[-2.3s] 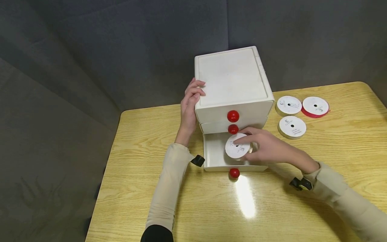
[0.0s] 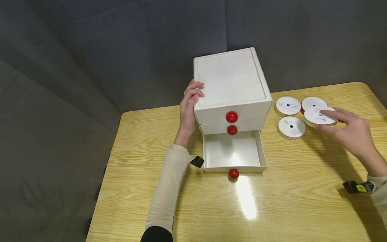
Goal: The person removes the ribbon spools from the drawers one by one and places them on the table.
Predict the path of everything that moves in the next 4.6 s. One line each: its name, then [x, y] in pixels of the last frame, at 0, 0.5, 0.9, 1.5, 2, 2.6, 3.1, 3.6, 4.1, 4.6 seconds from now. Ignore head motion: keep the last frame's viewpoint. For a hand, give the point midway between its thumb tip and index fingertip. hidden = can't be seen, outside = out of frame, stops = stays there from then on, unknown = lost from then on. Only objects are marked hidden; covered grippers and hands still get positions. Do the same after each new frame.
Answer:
white ribbon spool: [320, 116] [323, 122] [322, 125] stops
right hand: [313, 119] [315, 124] [313, 128] [311, 130] [280, 141] [247, 171] [234, 176] [231, 174] [231, 173] [231, 169]

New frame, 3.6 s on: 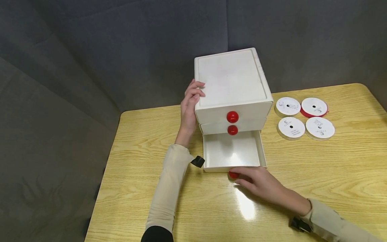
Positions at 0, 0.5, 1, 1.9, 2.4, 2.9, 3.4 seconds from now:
white plastic drawer with red knob: [234, 157] [234, 157] [234, 154] [233, 144] [233, 141] stops
right hand: [231, 173] [231, 172] [231, 169] [231, 152] [230, 146] [229, 142] [229, 141]

